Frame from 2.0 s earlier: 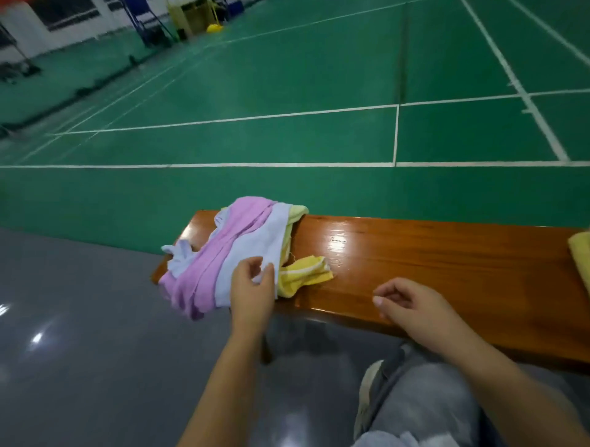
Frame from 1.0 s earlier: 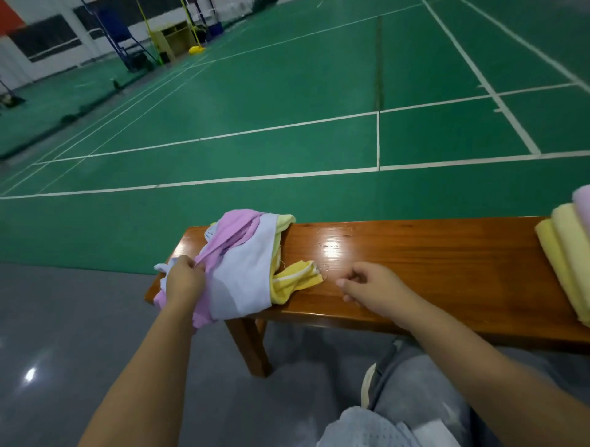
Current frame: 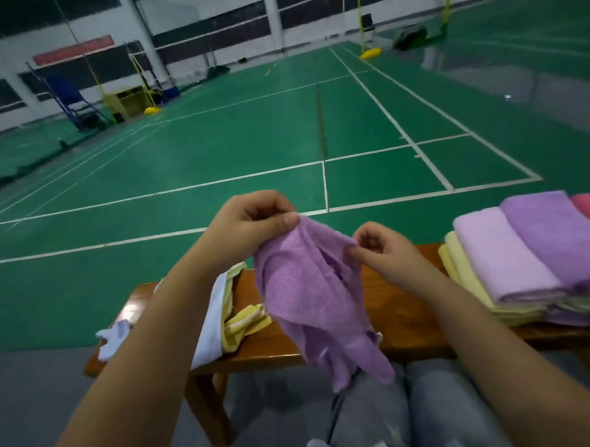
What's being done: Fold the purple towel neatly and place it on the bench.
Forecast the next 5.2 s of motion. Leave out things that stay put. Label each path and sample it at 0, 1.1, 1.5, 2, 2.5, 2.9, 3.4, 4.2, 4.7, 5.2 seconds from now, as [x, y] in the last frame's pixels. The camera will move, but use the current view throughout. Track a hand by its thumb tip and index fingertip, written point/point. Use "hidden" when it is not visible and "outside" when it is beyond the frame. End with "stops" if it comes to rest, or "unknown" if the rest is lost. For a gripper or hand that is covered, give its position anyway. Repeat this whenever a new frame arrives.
purple towel: [313, 290] [351, 279] [359, 287] [371, 312] [356, 305] [357, 305] [349, 310] [351, 284] [359, 303] [363, 304]
left hand: [298, 217]/[304, 222] [299, 190]/[300, 197] [288, 209]/[292, 220] [320, 287]/[318, 281] [278, 257]/[280, 266] [281, 300]/[274, 287] [299, 325]/[290, 314] [263, 223]/[262, 227] [337, 323]/[323, 319] [336, 311]/[333, 315]
right hand: [344, 252]/[350, 251] [393, 267]/[396, 262] [434, 256]/[431, 256] [418, 297]/[434, 281] [410, 297]/[412, 297] [405, 276]/[412, 289] [412, 290]/[400, 283] [412, 264]/[423, 239] [404, 315]/[399, 292] [410, 300]/[411, 304]

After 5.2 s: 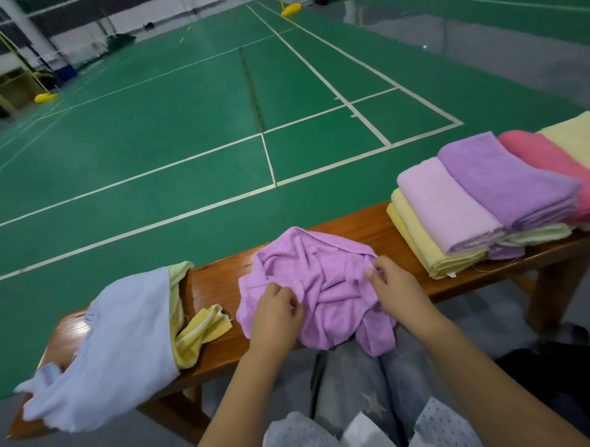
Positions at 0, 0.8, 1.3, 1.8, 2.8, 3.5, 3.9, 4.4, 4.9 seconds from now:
purple towel: [321, 286] [317, 278] [319, 279] [316, 275] [331, 312] [328, 302] [296, 145] [331, 283] [335, 278]
left hand: [296, 296]/[293, 301] [319, 296]/[316, 304] [324, 315]/[323, 306] [336, 299]/[343, 292] [293, 287]/[285, 302] [234, 250]/[235, 248] [112, 115]/[90, 117] [236, 352]/[234, 358] [229, 344]/[222, 346]
right hand: [367, 269]/[368, 273] [345, 297]/[343, 289] [355, 308]/[343, 303] [345, 283]/[340, 282] [384, 284]/[385, 284] [395, 241]/[392, 243] [412, 32]/[416, 20] [439, 311]/[435, 310] [447, 301]/[444, 290]

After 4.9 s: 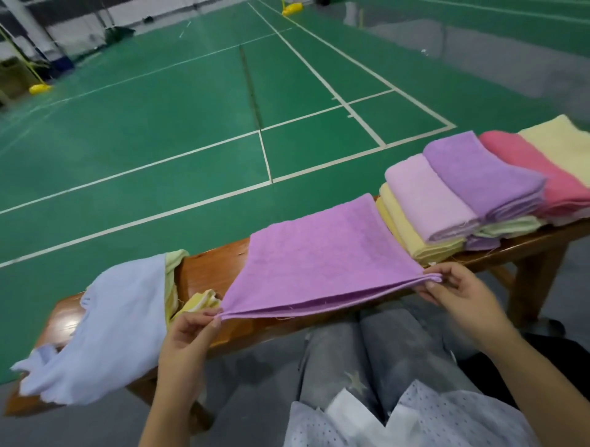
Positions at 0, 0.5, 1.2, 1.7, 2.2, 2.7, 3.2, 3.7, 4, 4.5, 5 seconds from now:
purple towel: [323, 261] [299, 215] [304, 261] [319, 292] [317, 297] [321, 281] [330, 259] [302, 218] [312, 230] [323, 266] [338, 302]
left hand: [222, 321]/[215, 322] [162, 219]/[160, 213] [206, 208]/[210, 214] [307, 225]/[309, 222] [313, 245]/[323, 220] [290, 231]/[271, 207] [278, 236]/[272, 217] [202, 170]/[219, 161] [238, 142]/[244, 142] [291, 295]/[294, 283] [291, 289]/[298, 285]
right hand: [422, 280]/[423, 274] [436, 116]/[437, 107] [365, 168]/[366, 166] [311, 219]/[311, 210] [313, 230]/[306, 209] [315, 208]/[312, 202] [349, 154]/[346, 145] [386, 113]/[364, 106] [350, 112]/[344, 108] [385, 268]/[377, 259] [378, 275]/[372, 270]

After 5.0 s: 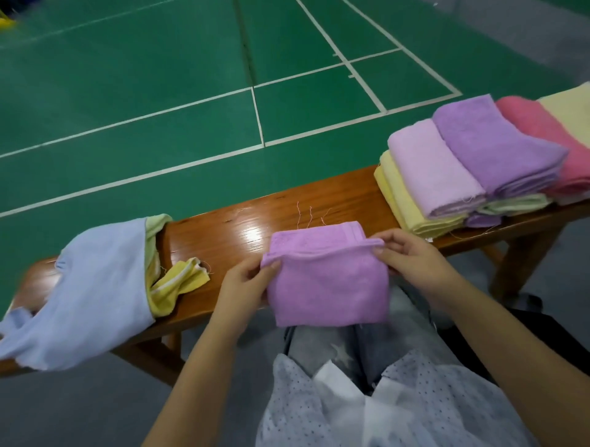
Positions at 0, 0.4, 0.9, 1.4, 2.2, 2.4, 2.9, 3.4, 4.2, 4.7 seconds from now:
purple towel: [327, 277] [323, 267] [318, 252] [316, 251] [318, 258] [319, 256] [318, 259] [311, 261] [356, 251] [447, 190]
left hand: [279, 261]/[286, 257] [278, 230]/[278, 233] [298, 239]/[283, 212] [286, 294]/[294, 261] [278, 244]/[272, 247] [278, 243]/[272, 251] [262, 251]/[250, 255] [325, 274]/[311, 282] [377, 270]/[356, 239] [467, 212]/[434, 176]
right hand: [372, 249]/[366, 244] [353, 216]/[353, 215] [331, 220]/[332, 202] [377, 287]/[346, 263] [356, 238]/[361, 244] [354, 238]/[364, 241] [356, 251]/[371, 251] [340, 282]/[344, 287] [388, 259]/[374, 255] [490, 169]/[436, 179]

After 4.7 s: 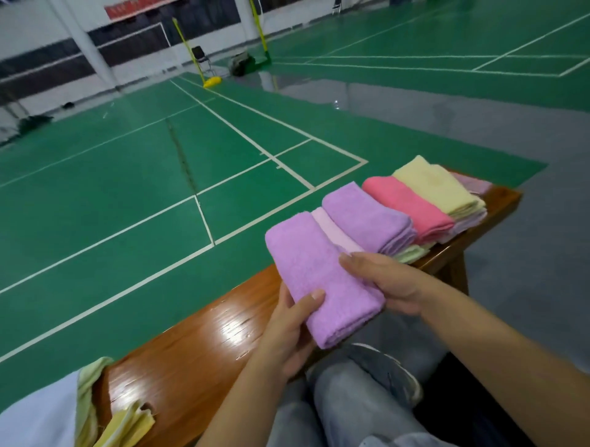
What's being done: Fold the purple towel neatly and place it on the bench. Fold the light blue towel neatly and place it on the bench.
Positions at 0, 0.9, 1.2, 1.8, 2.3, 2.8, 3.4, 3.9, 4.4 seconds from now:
purple towel: [321, 277] [425, 184] [425, 184] hidden hidden hidden hidden hidden hidden
light blue towel: [41, 417] [41, 417] [41, 417] [41, 417] outside outside outside [54, 442] [126, 422]
light green towel: [87, 392] [87, 392] [87, 392] [87, 392] [87, 392] [87, 392] [99, 441] outside outside
left hand: [333, 295]/[316, 263] [406, 194]/[401, 191] [395, 196]/[394, 190] [185, 367]/[187, 357] outside outside outside [87, 421]/[58, 406] [133, 426]/[115, 419]
right hand: [332, 260]/[316, 266] [420, 191]/[430, 192] [405, 172]/[411, 155] [209, 349]/[207, 331] [155, 425]/[157, 410] outside/[41, 440] outside [176, 273]/[171, 282] [200, 295]/[195, 305]

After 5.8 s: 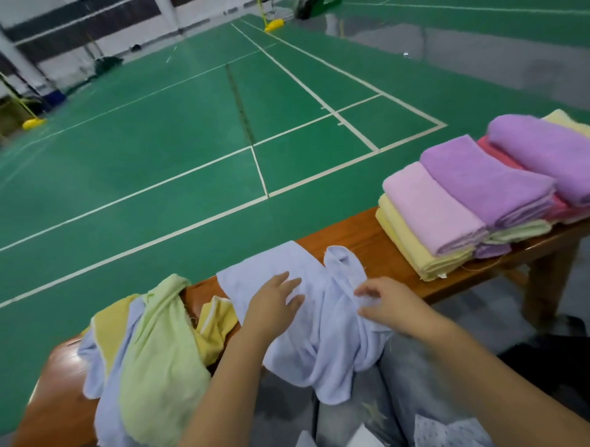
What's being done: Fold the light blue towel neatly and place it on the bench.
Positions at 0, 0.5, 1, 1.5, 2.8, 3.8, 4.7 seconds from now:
light blue towel: [318, 323] [326, 317] [314, 337] [325, 328] [340, 333] [334, 337] [322, 356]
left hand: [300, 293]/[298, 277] [292, 314]/[286, 303] [269, 290]/[258, 285] [254, 289]/[239, 291] [306, 300]/[303, 302] [277, 311]/[284, 302] [303, 303]/[289, 297]
right hand: [360, 311]/[354, 292] [381, 267]/[373, 278] [329, 306]/[330, 312] [379, 272]/[379, 264] [327, 288]/[330, 296] [328, 293]/[334, 301] [305, 293]/[307, 308]

